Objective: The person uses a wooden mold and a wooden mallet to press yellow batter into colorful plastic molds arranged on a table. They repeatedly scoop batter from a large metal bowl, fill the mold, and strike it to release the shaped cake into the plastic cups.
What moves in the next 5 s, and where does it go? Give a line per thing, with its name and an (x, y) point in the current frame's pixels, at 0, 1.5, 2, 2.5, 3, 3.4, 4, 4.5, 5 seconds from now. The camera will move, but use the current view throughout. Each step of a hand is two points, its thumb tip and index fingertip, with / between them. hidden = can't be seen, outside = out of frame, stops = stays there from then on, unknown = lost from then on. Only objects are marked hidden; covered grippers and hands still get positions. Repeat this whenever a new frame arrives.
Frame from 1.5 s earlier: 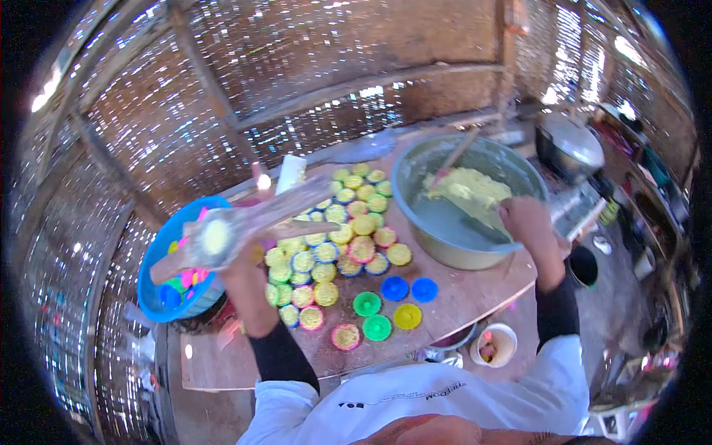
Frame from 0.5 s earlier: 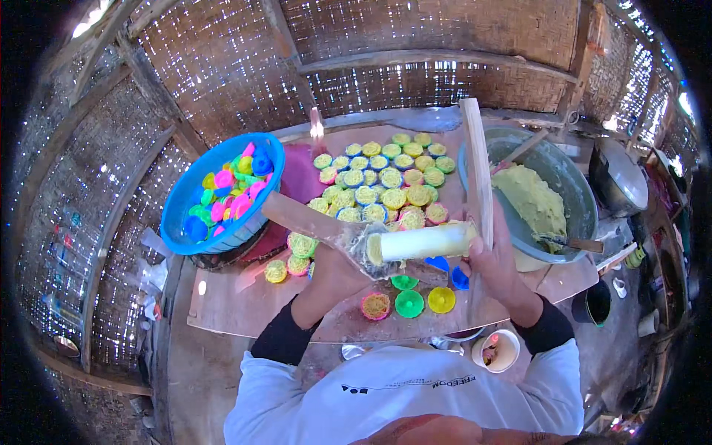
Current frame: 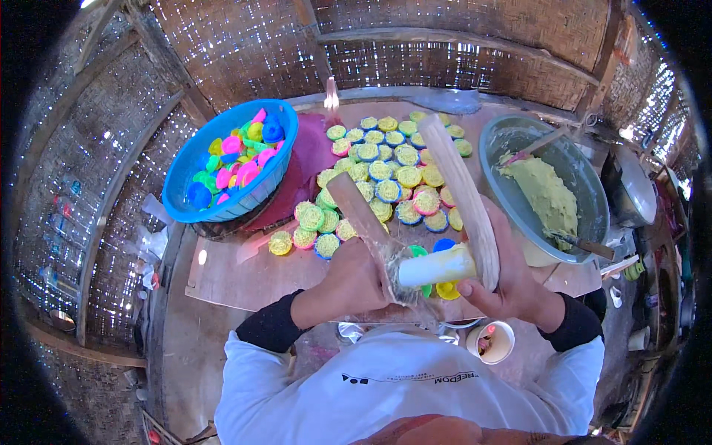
wooden press handle with brass barrel: (392, 267) (379, 276) (376, 271) (389, 265) (398, 239) (328, 271) (287, 278) (293, 277) (281, 274)
wooden plunger with white piston: (478, 254) (398, 261) (394, 255) (417, 253) (425, 230) (336, 237) (274, 247) (285, 245) (270, 241)
left hand: (413, 299)/(405, 262) (303, 215)/(320, 212) (295, 212)/(314, 203) (382, 250)/(397, 246) (370, 310)/(369, 283) (348, 265)/(334, 238) (307, 267)/(288, 249) (315, 266)/(292, 246) (299, 263)/(279, 245)
right hand: (457, 291)/(476, 197) (442, 272)/(439, 293) (429, 269)/(444, 283) (453, 272)/(450, 289) (457, 256)/(443, 249) (410, 258)/(390, 261) (409, 283)/(400, 266) (411, 280)/(396, 263) (396, 298)/(379, 262)

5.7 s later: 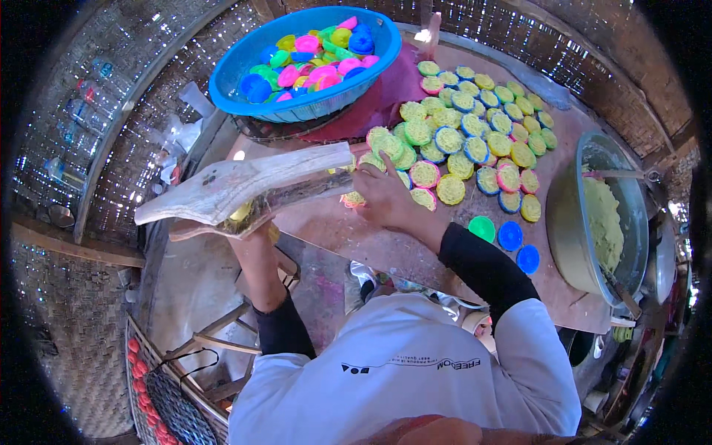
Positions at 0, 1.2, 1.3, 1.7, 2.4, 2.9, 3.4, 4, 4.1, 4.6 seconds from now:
wooden press handle with brass barrel: (247, 217) (502, 222) (501, 221) (496, 224) (487, 218) (488, 222) (503, 225) (521, 212) (521, 211) (425, 171)
wooden plunger with white piston: (222, 189) (524, 214) (522, 215) (516, 217) (504, 209) (508, 215) (526, 229) (540, 219) (541, 217) (438, 141)
left hand: (265, 207)/(245, 193) (452, 115)/(465, 131) (451, 115)/(462, 133) (444, 122)/(454, 140) (435, 115)/(438, 135) (443, 117)/(446, 139) (499, 190)/(502, 176) (477, 234)/(486, 214) (472, 234)/(484, 210) (461, 171)/(456, 143)
right hand: (362, 207)/(342, 169) (542, 235)/(528, 264) (540, 235)/(528, 266) (538, 234)/(529, 270) (529, 231)/(534, 270) (530, 240)/(534, 272) (543, 257)/(539, 281) (554, 248)/(540, 266) (554, 247)/(540, 265) (528, 221)/(511, 212)

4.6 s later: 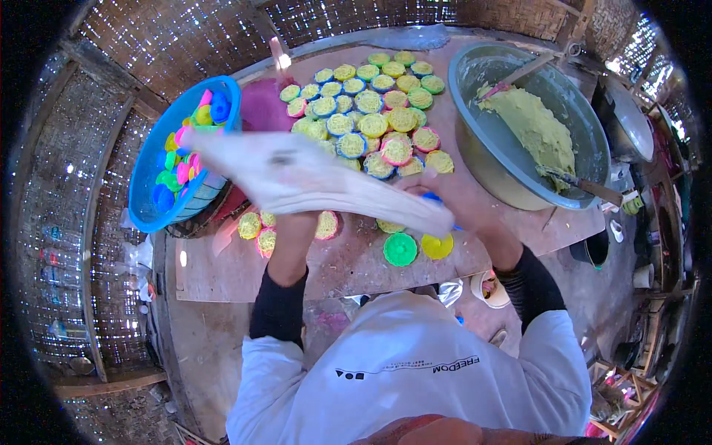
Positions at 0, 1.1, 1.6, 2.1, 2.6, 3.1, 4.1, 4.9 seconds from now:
wooden press handle with brass barrel: (291, 205) (241, 254) (243, 255) (245, 252) (244, 251) (244, 257) (282, 258) (376, 239)
wooden plunger with white piston: (289, 172) (229, 233) (229, 234) (232, 231) (231, 232) (230, 236) (277, 236) (428, 205)
green plastic cup mold: (390, 221) (390, 221) (390, 221) (390, 221) (390, 221) (393, 217) (376, 195) (376, 195)
left hand: (323, 186)/(309, 163) (258, 233)/(246, 224) (259, 237)/(246, 227) (261, 235)/(251, 224) (260, 233)/(249, 221) (260, 241)/(242, 229) (298, 238)/(284, 221) (362, 247)/(356, 223)
right hand: (417, 191)/(402, 190) (413, 206)/(393, 177) (413, 205)/(387, 181) (405, 206)/(383, 182) (410, 212)/(381, 191) (409, 221)/(364, 203) (396, 238)/(383, 213) (394, 182)/(397, 106)

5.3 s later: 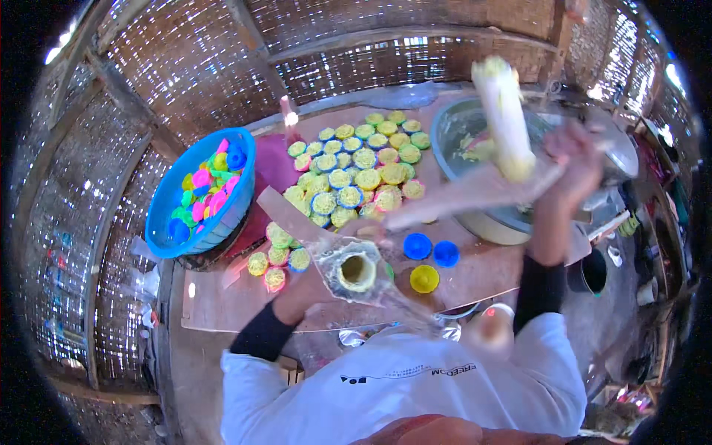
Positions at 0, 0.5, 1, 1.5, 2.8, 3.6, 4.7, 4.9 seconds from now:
wooden press handle with brass barrel: (355, 269) (288, 270) (333, 243) (369, 233) (398, 203) (329, 185) (301, 160) (248, 170)
wooden plunger with white piston: (512, 178) (326, 167) (351, 167) (377, 170) (364, 168) (293, 159) (307, 139) (340, 184)
metal spatula with wooden handle: (546, 207) (533, 205) (552, 189) (545, 205) (492, 201) (310, 135) (461, 185) (549, 203)
left hand: (369, 291)/(370, 251) (312, 206)/(276, 203) (340, 200)/(302, 190) (369, 191)/(343, 177) (377, 177)/(374, 176) (344, 172)/(302, 160) (315, 161)/(296, 147) (279, 165)/(276, 151)
right hand: (575, 131)/(570, 138) (527, 199)/(530, 192) (569, 187)/(569, 188) (559, 207)/(559, 206) (515, 202)/(519, 203) (382, 227)/(369, 182) (497, 224)/(497, 217) (546, 198)/(551, 197)

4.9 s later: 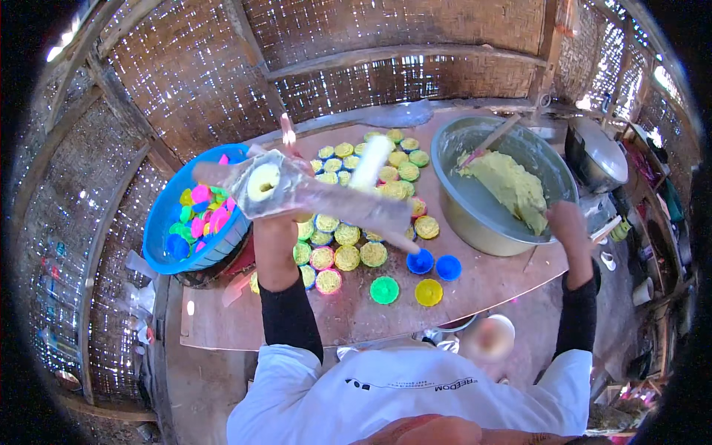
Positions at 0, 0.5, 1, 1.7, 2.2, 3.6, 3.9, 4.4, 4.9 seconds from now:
wooden press handle with brass barrel: (267, 184) (327, 215) (366, 270) (382, 261) (383, 275) (367, 282) (372, 284) (375, 279) (395, 277)
wooden plunger with white piston: (358, 200) (442, 264) (441, 246) (426, 234) (396, 254) (380, 266) (386, 267) (389, 264) (423, 268)
left hand: (299, 181)/(295, 166) (334, 209)/(334, 198) (383, 290)/(369, 267) (314, 240)/(346, 183) (303, 224)/(318, 216) (298, 232)/(307, 239) (308, 236)/(316, 241) (309, 229)/(320, 239) (388, 270)/(391, 260)
right hand: (544, 211)/(548, 209) (467, 227)/(420, 247) (424, 283)/(440, 203) (454, 254)/(433, 279) (434, 250)/(427, 281) (410, 271)/(446, 285) (411, 270)/(447, 286) (416, 272)/(448, 287) (447, 282)/(448, 296)

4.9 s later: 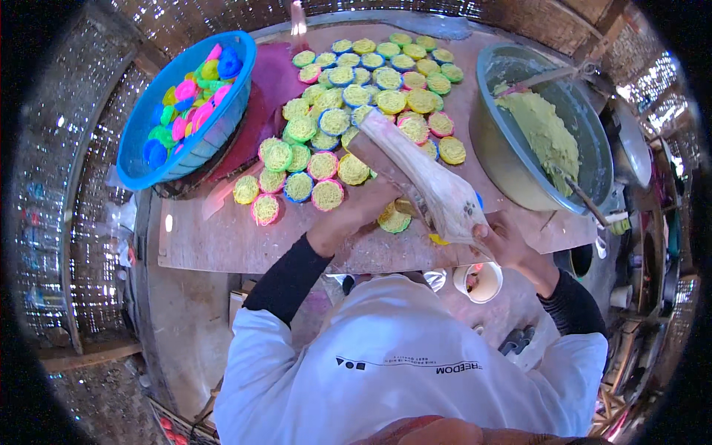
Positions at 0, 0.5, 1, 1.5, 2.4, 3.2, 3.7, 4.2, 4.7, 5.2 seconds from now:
wooden press handle with brass barrel: (412, 204) (430, 163) (309, 197) (225, 237) (236, 234) (310, 216) (408, 216) stops
wooden plunger with white piston: (447, 200) (463, 168) (306, 160) (206, 212) (220, 208) (320, 191) (442, 195) (433, 203) stops
green plastic cup mold: (394, 217) (394, 217) (394, 217) (392, 214) (364, 205) stops
left hand: (401, 190)/(404, 179) (390, 217)/(392, 198) (339, 178)/(320, 152) (244, 208)/(230, 196) (251, 213)/(237, 202) (343, 200)/(314, 172) (306, 105)/(348, 90) (330, 133)/(337, 155) (339, 141)/(342, 164) (335, 132)/(347, 149)
right hand: (475, 226)/(467, 240) (485, 200)/(471, 221) (422, 227)/(410, 201) (395, 237)/(400, 181) (401, 221)/(406, 175) (427, 223)/(425, 189) (476, 227)/(460, 238) (456, 217)/(479, 247) (456, 217)/(485, 245) (458, 224)/(484, 235)

